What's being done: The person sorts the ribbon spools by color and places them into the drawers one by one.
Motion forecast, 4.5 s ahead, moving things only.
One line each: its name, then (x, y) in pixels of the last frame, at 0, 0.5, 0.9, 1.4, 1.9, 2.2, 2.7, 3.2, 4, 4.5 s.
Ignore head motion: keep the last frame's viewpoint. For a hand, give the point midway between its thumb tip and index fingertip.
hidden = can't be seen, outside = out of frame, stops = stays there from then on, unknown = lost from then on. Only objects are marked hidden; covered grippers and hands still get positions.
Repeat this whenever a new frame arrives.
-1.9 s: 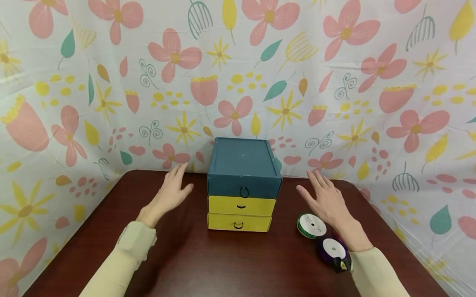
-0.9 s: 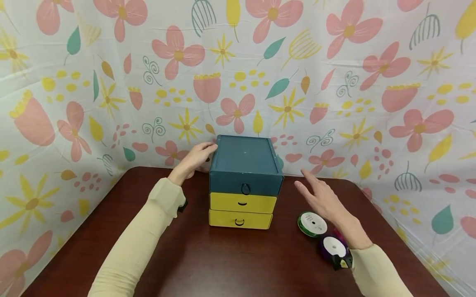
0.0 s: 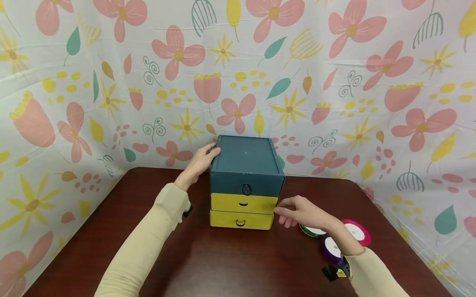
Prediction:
teal drawer: (246, 185) (246, 185) (246, 185) (247, 184) (247, 185) (247, 185) (247, 188) (247, 190) (247, 194) (247, 195)
right hand: (283, 213) (256, 203) (253, 196) (252, 195) (253, 197) (253, 197) (253, 201) (253, 205) (253, 211) (253, 213)

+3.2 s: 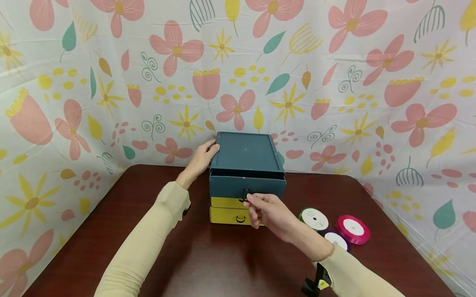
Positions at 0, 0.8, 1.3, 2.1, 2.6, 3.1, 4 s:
teal drawer: (247, 187) (247, 191) (247, 192) (247, 195) (248, 197) (248, 199) (247, 202)
right hand: (254, 202) (253, 208) (253, 210) (254, 216) (254, 220) (253, 225) (256, 230)

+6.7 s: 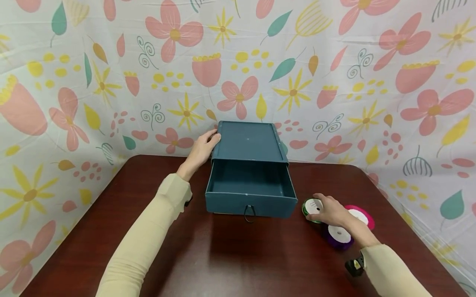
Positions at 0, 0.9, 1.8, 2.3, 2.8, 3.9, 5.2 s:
green ribbon spool: (315, 210) (312, 206) (307, 194) (306, 188) (306, 181) (304, 163) (284, 164)
right hand: (318, 207) (315, 204) (309, 194) (309, 188) (309, 179) (306, 162) (286, 161)

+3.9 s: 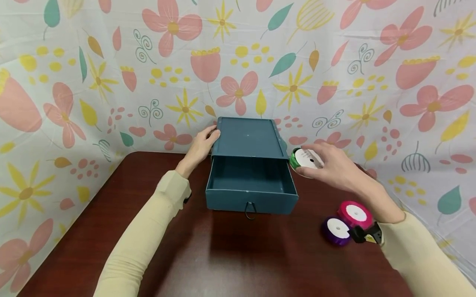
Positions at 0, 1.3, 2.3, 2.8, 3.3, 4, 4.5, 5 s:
green ribbon spool: (306, 161) (286, 162) (261, 169) (259, 171) (258, 173) (258, 176) (269, 186) (269, 186)
right hand: (307, 159) (287, 159) (263, 169) (261, 172) (261, 175) (261, 177) (264, 174) (273, 192)

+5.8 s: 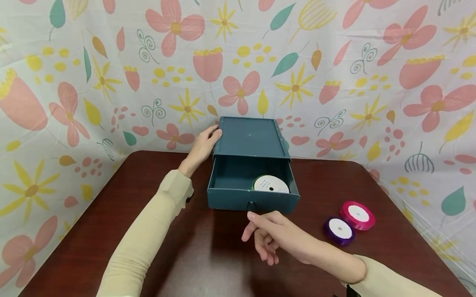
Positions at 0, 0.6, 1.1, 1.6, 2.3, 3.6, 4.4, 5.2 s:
teal drawer: (253, 191) (253, 190) (253, 188) (254, 186) (253, 184) (253, 177) (253, 174) (253, 171)
right hand: (253, 229) (261, 225) (263, 221) (263, 218) (263, 212) (263, 201) (261, 195) (260, 189)

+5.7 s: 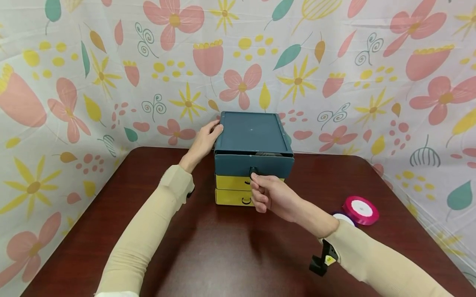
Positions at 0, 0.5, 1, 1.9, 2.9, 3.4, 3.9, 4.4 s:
right hand: (261, 183) (261, 180) (261, 177) (254, 190) stops

